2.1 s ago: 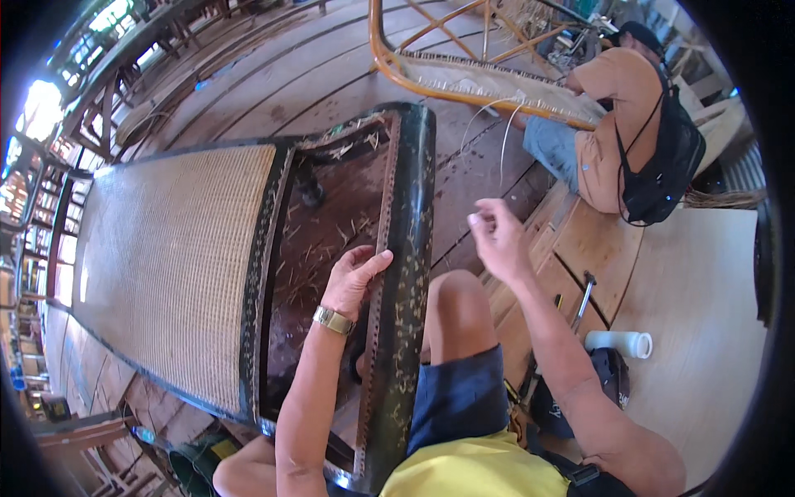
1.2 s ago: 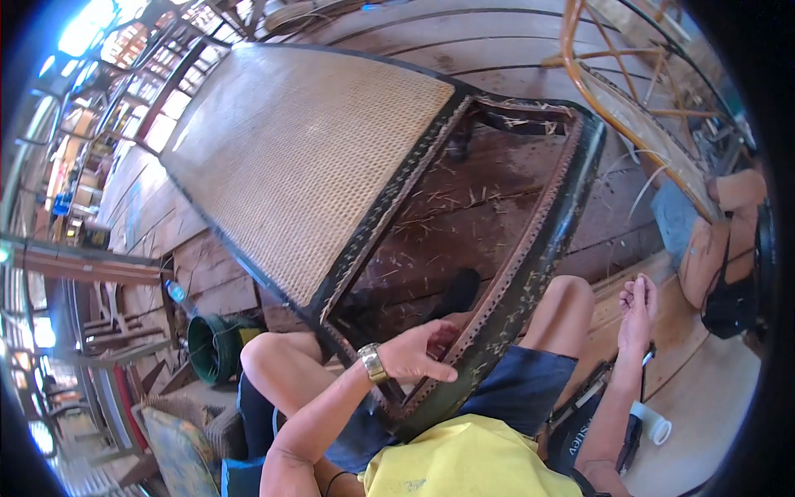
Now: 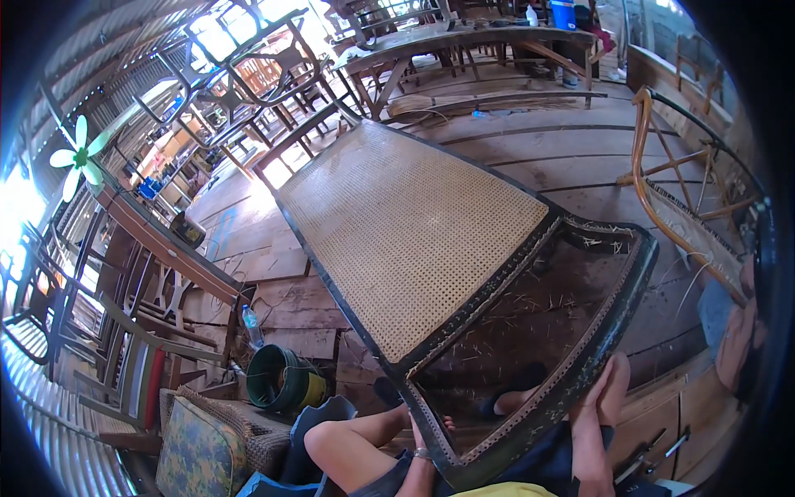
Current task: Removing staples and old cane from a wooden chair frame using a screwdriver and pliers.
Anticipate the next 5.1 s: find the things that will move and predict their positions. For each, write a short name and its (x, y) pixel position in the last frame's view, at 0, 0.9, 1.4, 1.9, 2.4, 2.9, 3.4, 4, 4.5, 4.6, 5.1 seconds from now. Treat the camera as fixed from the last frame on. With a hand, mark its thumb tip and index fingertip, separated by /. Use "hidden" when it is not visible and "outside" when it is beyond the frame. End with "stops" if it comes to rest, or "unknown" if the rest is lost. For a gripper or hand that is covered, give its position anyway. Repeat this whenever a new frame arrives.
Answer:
dark wooden chair frame with woven cane: (450, 267) (433, 276) (483, 270) stops
left hand: (413, 409)/(443, 414) (377, 402)/(386, 406) (504, 328)/(506, 325) (604, 271)/(589, 261) (610, 270)/(599, 262) (607, 268)/(602, 263) (604, 263)/(603, 261) (405, 338)/(395, 330) (438, 415)/(437, 411) (439, 415)/(439, 409) (436, 425)/(442, 413)
right hand: (613, 369)/(598, 352) (603, 360)/(592, 351) (645, 262)/(649, 258) (632, 232)/(630, 245) (637, 235)/(638, 251) (637, 237)/(640, 253) (637, 237)/(638, 251) (650, 242)/(658, 237) (653, 439)/(658, 440) (647, 453)/(651, 455) (583, 480)/(592, 474)

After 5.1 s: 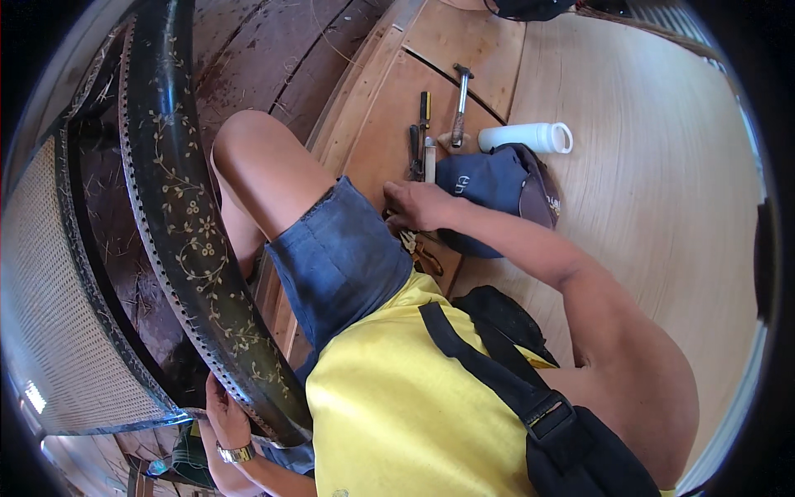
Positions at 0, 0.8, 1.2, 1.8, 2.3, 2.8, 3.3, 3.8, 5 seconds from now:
black and yellow screwdriver: (396, 217) outside outside hidden hidden hidden hidden hidden (259, 69)
left hand: (230, 383)/(219, 365) (242, 313)/(200, 312) (226, 316)/(193, 309) (134, 25)/(116, 27) (127, 35)/(128, 39) (129, 39)/(127, 40) (130, 56)/(125, 54) (149, 183)/(149, 175) outside
right hand: (393, 214)/(395, 197) outside outside unknown

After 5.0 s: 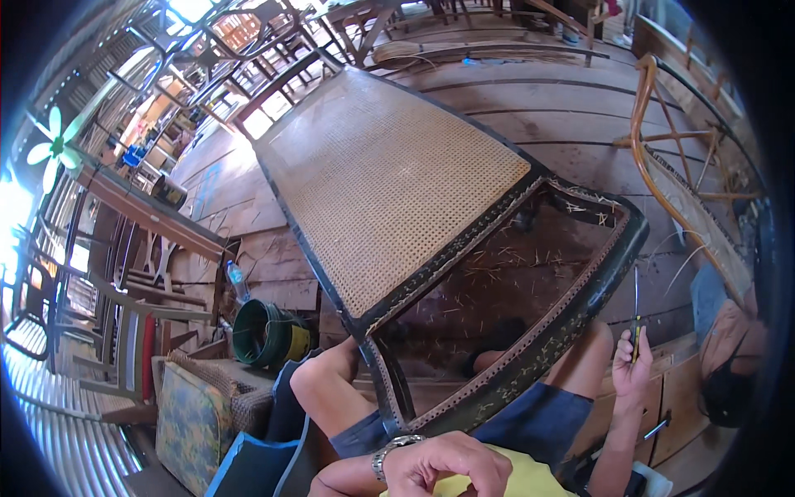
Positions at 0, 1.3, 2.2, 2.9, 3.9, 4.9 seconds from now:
black and yellow screwdriver: (636, 326) hidden (585, 440) stops
left hand: outside (474, 370)/(467, 355) (386, 393)/(381, 385) (382, 363)/(377, 368) (397, 367)/(388, 356) (512, 308)/(510, 324)
right hand: (645, 329)/(635, 328) (601, 442)/(612, 432) (714, 351)/(722, 355) unknown

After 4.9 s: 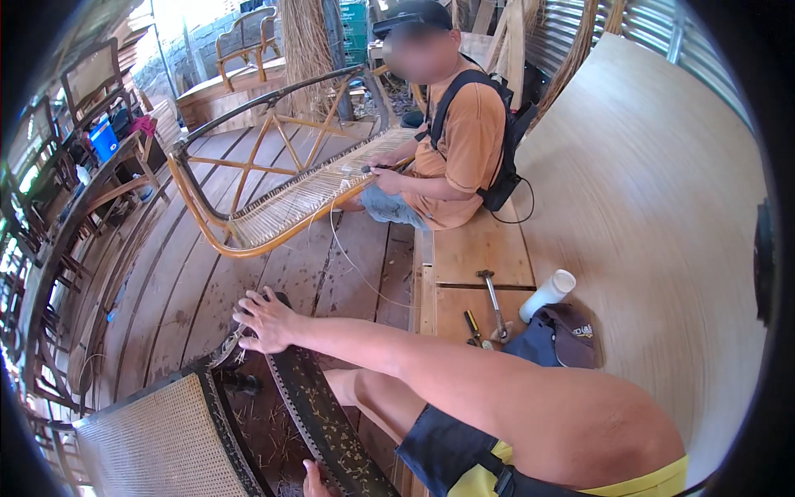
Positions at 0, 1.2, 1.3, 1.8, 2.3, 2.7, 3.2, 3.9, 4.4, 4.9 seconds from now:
left hand: (311, 464)/(328, 463) (348, 477)/(352, 454) (345, 480)/(351, 458) (327, 482)/(339, 472) (334, 489)/(345, 478) (338, 488)/(341, 479) (345, 490)/(343, 476) (359, 493)/(336, 473) (356, 494)/(332, 471) (341, 492)/(325, 473)
right hand: (240, 343)/(237, 312) (237, 332)/(235, 302) (237, 333)/(235, 303) (237, 331)/(236, 301) (237, 332)/(238, 303) (236, 329)/(237, 300) (241, 330)/(241, 302) (231, 311)/(233, 292) (230, 313)/(232, 294) unknown

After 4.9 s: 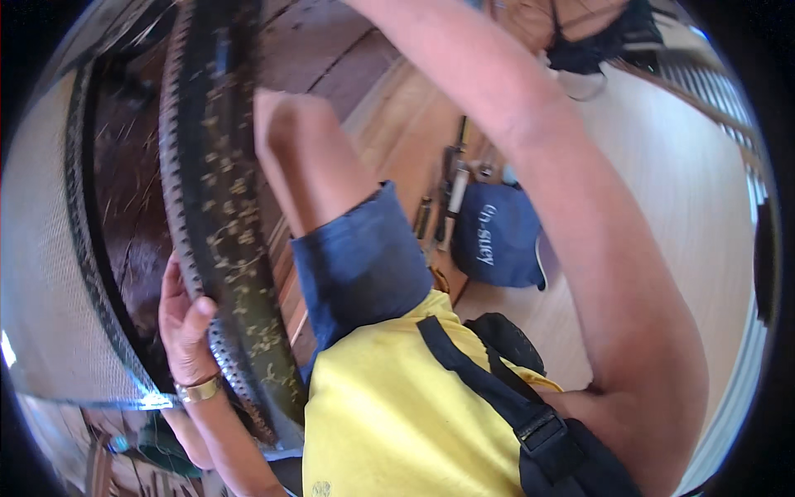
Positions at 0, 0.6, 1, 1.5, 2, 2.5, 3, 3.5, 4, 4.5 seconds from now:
thin metal nail: hidden hidden hidden (421, 87) (212, 251) (202, 284) (211, 267) (209, 268) (212, 264) (202, 253)
left hand: (205, 297)/(187, 244) (171, 262)/(184, 242) (167, 271)/(179, 244) (213, 258)/(211, 225) (218, 244)/(223, 207) (201, 248)/(203, 211) (210, 245)/(211, 209) (220, 243)/(220, 207) (220, 239)/(219, 203) (213, 243)/(214, 204)

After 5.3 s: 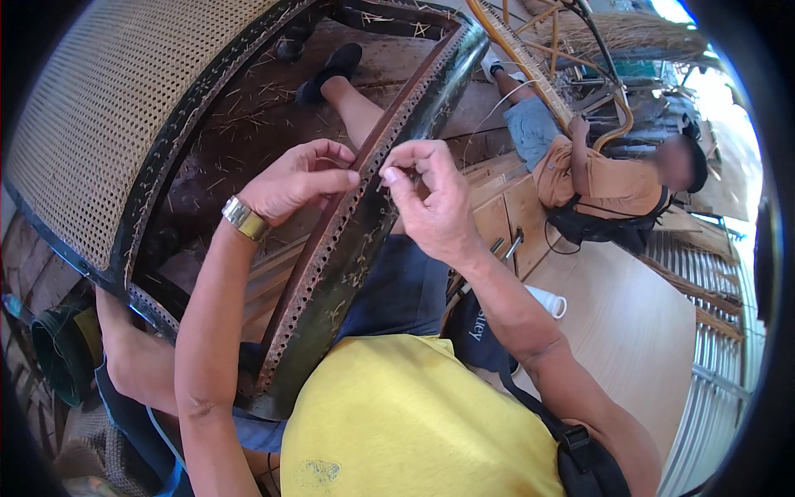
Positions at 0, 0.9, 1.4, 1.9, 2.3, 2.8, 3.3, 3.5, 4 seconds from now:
thin metal nail: (381, 183) (367, 181) (364, 184) (375, 179) (395, 159) (442, 162) hidden hidden hidden
left hand: (354, 171)/(356, 162) (339, 177)/(344, 172) (339, 181)/(350, 167) (337, 185)/(346, 174) (338, 196)/(347, 168) (333, 194)/(337, 165) (315, 200)/(322, 181) (302, 196)/(308, 184) (289, 195)/(294, 181)
right hand: (392, 172)/(397, 161) (382, 179)/(388, 175) (374, 185)/(378, 179) (380, 178)/(385, 173) (414, 153)/(415, 153) (463, 145)/(456, 146) (456, 138)/(461, 131) (438, 135)/(447, 125) (428, 145)/(435, 137)

